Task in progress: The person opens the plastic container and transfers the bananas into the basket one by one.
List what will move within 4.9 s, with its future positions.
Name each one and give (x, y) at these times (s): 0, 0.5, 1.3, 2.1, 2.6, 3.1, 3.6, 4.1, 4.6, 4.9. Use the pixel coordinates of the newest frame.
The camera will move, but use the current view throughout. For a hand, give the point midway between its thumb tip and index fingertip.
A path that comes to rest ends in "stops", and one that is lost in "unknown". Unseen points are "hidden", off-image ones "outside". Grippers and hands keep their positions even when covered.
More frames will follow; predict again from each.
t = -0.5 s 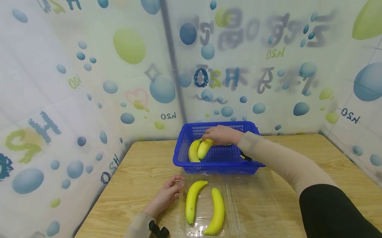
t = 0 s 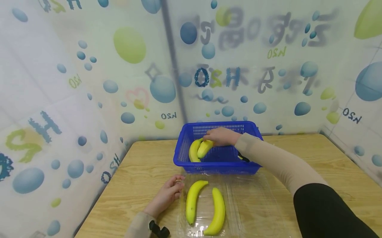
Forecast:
yellow banana: (209, 143) (212, 144) (214, 149) (215, 147) stops
right hand: (205, 144) (209, 146) (211, 150) (212, 148) (209, 137) (204, 140) (201, 168) (203, 202) (205, 211) (207, 220)

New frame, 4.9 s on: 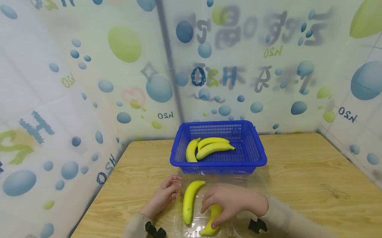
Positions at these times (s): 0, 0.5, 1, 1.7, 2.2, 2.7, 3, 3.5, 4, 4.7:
yellow banana: (215, 212) (215, 213) (216, 213) (214, 213) (214, 213) (214, 212) (214, 212) (214, 211) (215, 208) (216, 198)
right hand: (204, 220) (207, 224) (210, 226) (211, 228) (211, 223) (210, 221) (209, 222) (207, 221) (207, 218) (209, 204)

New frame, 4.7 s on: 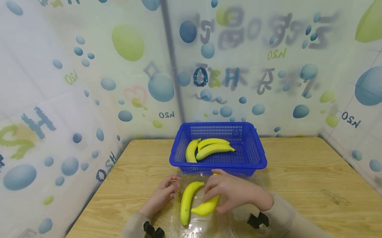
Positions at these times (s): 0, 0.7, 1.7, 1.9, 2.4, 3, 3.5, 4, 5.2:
yellow banana: (214, 200) (224, 181) (230, 159) (230, 158) (231, 156) (233, 155) (233, 158) (233, 160) (240, 161)
right hand: (207, 205) (215, 185) (221, 161) (222, 159) (223, 157) (225, 157) (225, 160) (225, 162) (222, 156)

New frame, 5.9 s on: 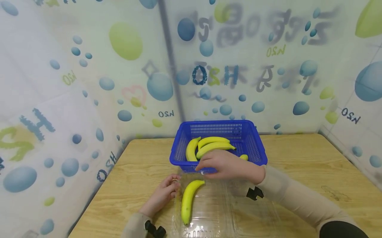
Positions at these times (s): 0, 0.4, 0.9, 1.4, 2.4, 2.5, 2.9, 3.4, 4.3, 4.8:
right hand: (197, 175) (188, 195) (186, 205) (186, 205) (186, 201) (186, 201) (188, 201) (188, 201) (188, 195) (187, 197)

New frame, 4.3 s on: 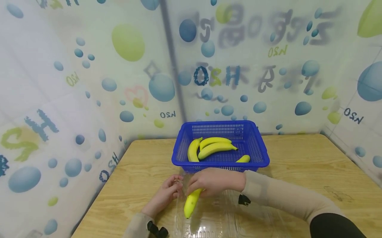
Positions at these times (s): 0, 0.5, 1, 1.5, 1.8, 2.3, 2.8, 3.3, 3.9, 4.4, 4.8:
yellow banana: (195, 194) (195, 195) (194, 194) (195, 190) (196, 185) (197, 177) (200, 167) (203, 159) (207, 151) (212, 149) (214, 150)
right hand: (190, 196) (189, 197) (189, 197) (191, 192) (191, 189) (192, 180) (195, 171) (196, 163) (202, 152) (206, 150) (209, 150)

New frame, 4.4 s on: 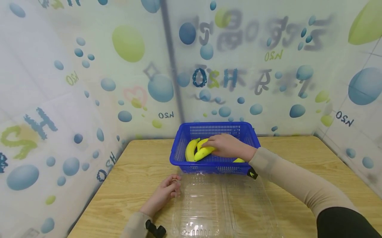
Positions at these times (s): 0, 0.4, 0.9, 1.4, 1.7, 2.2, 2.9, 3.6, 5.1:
yellow banana: (209, 149) (211, 150) (212, 151) (213, 152) (213, 153) (213, 155) (214, 159) (216, 159) (216, 156)
right hand: (204, 150) (207, 150) (208, 152) (208, 153) (208, 155) (208, 157) (208, 161) (214, 159) (218, 163)

